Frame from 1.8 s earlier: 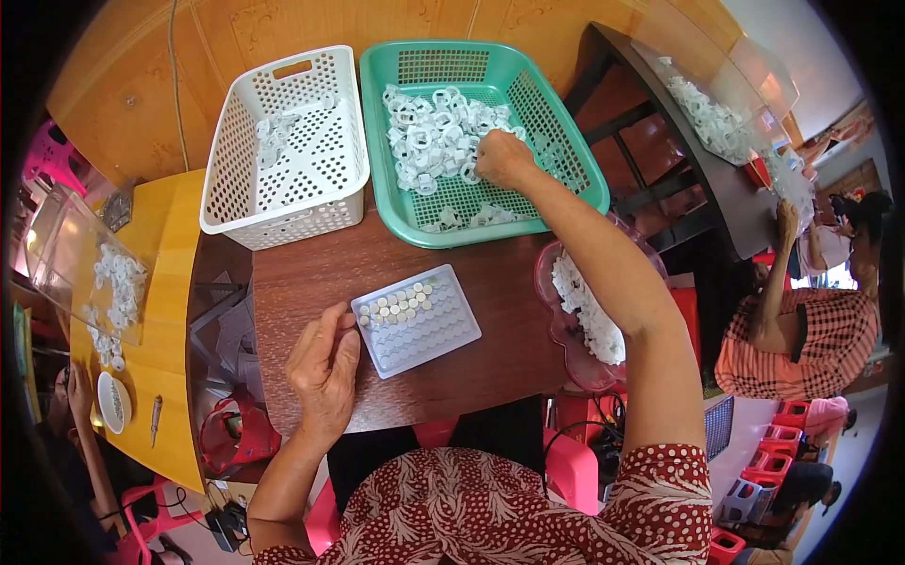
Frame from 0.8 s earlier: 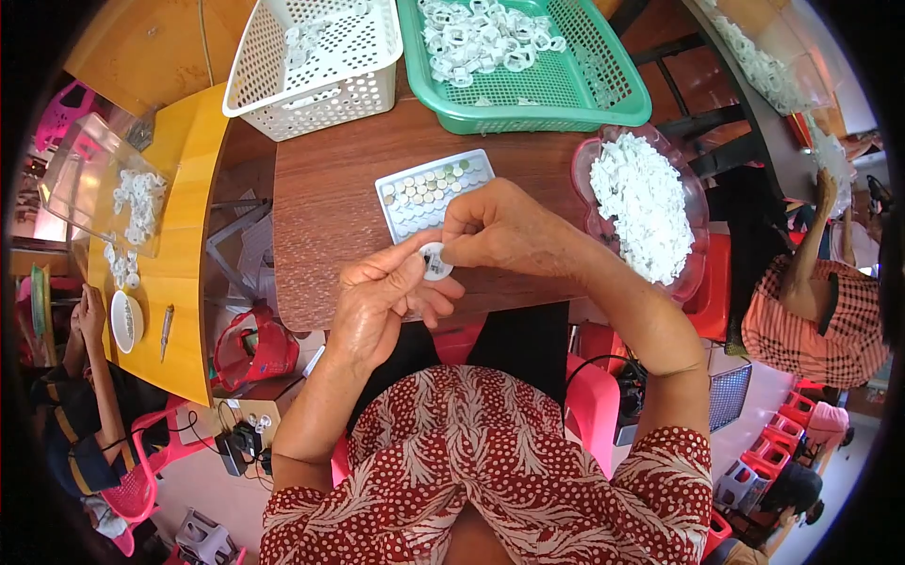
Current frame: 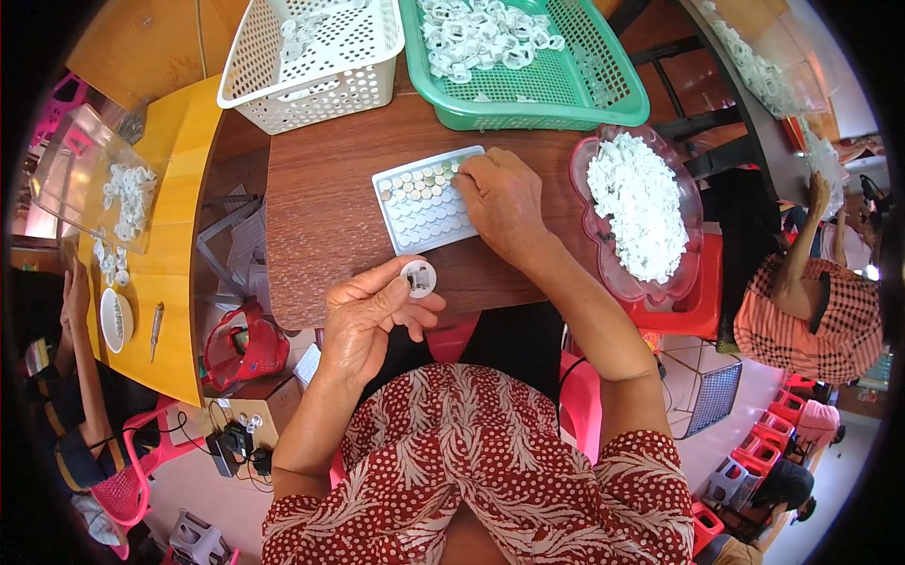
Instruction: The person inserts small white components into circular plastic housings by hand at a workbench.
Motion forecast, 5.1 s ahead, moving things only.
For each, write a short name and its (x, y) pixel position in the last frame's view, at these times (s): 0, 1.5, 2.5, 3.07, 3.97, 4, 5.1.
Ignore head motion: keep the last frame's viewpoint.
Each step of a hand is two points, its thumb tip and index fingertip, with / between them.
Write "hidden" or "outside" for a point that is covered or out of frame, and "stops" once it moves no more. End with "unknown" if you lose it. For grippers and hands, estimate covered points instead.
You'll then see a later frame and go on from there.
round white plastic housing: (417, 278) (431, 285) (428, 280) (430, 285) (410, 257) (410, 257) (435, 280)
small silver button battery: hidden hidden (430, 282) (432, 286) (413, 259) (412, 258) hidden
left hand: (402, 276)/(422, 262) (428, 299)/(431, 265) (417, 287)/(428, 262) (422, 290)/(433, 267) (399, 261)/(410, 241) (398, 260)/(409, 240) (426, 285)/(436, 260)
right hand: (462, 181)/(472, 181) (443, 315)/(452, 293) (440, 276)/(442, 269) (440, 279)/(443, 276) (467, 175)/(467, 167) (466, 177)/(466, 169) (455, 297)/(454, 273)

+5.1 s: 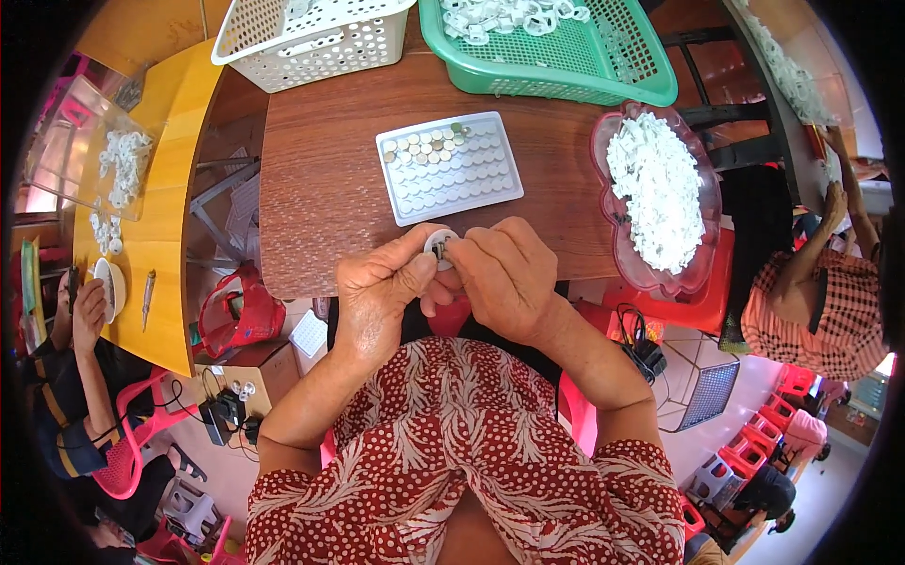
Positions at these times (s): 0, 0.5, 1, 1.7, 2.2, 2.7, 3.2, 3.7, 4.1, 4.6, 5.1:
round white plastic housing: (441, 249) (444, 259) (447, 263) (434, 257) (432, 247) (427, 250) (427, 250) (429, 260) (441, 252) (424, 259) (440, 251)
left hand: (430, 254)/(443, 227) (437, 270)/(446, 240) (439, 273)/(448, 243) (427, 267)/(435, 236) (420, 250)/(430, 226) (417, 252)/(425, 229) (414, 260)/(427, 228) (413, 261)/(425, 234) (431, 254)/(444, 233) (424, 247)/(423, 232) (446, 257)/(439, 226)
right hand: (461, 268)/(462, 242) (463, 269)/(463, 255) (456, 264)/(465, 252) (439, 253)/(445, 246) (446, 246)/(445, 233) (438, 242)/(445, 242) (442, 244)/(449, 248) (444, 259)/(449, 254) (456, 255)/(458, 250) (563, 272)/(568, 259) (662, 232)/(663, 219)

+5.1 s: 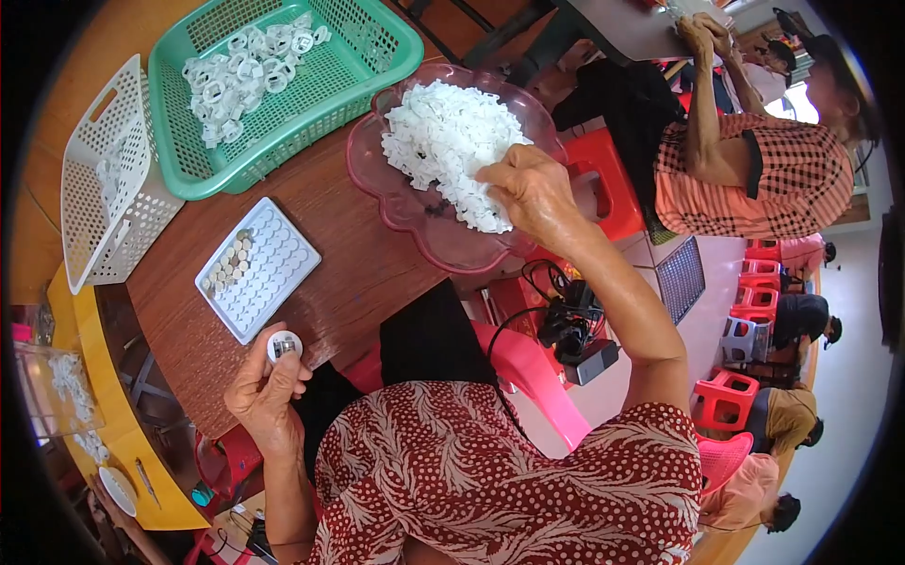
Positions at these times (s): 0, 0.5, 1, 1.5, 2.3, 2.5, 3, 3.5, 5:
round white plastic housing: (284, 347) (299, 329) (265, 324) (265, 328) (261, 327) (266, 328) (280, 331) (280, 336) (295, 342)
small white plastic cover: hidden (416, 223) (295, 336) (290, 334) (290, 338) (292, 338) (276, 334) (279, 339) (297, 344)
left hand: (290, 351)/(274, 326) (307, 343)/(291, 306) (289, 343)/(257, 302) (289, 346)/(257, 306) (284, 344)/(253, 305) (288, 347)/(258, 310) (291, 346)/(275, 311) (294, 347)/(277, 313) (307, 357)/(294, 323)
right hand: (497, 191)/(487, 178) (429, 214)/(430, 213) (304, 334)/(292, 322) (321, 360)/(297, 341) (303, 335)/(299, 331) (304, 330)/(301, 326) (290, 326)/(289, 318) (292, 331)/(299, 327) (307, 343)/(319, 335)

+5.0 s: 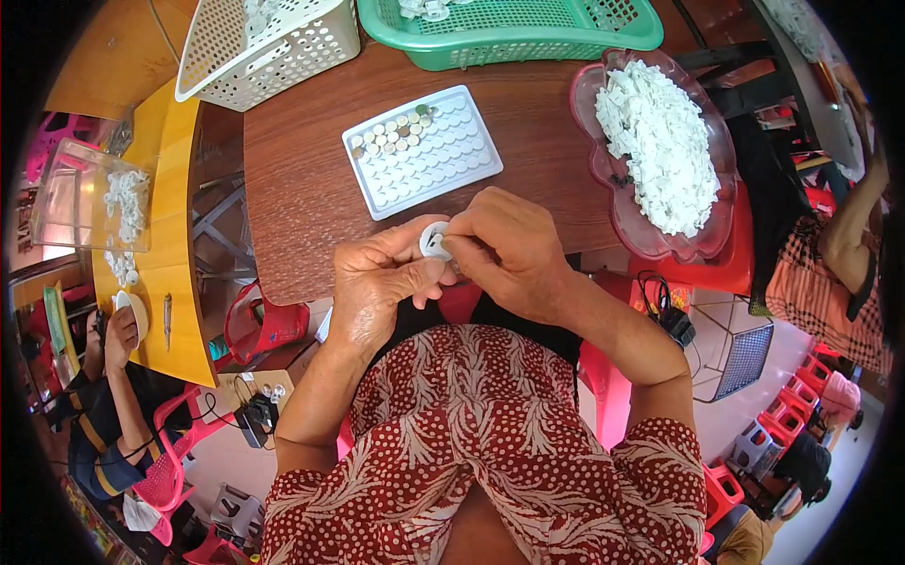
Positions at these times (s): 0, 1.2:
left hand: (442, 262)/(442, 221) (433, 243)/(438, 225)
right hand: (455, 248)/(474, 245) (452, 255)/(455, 240)

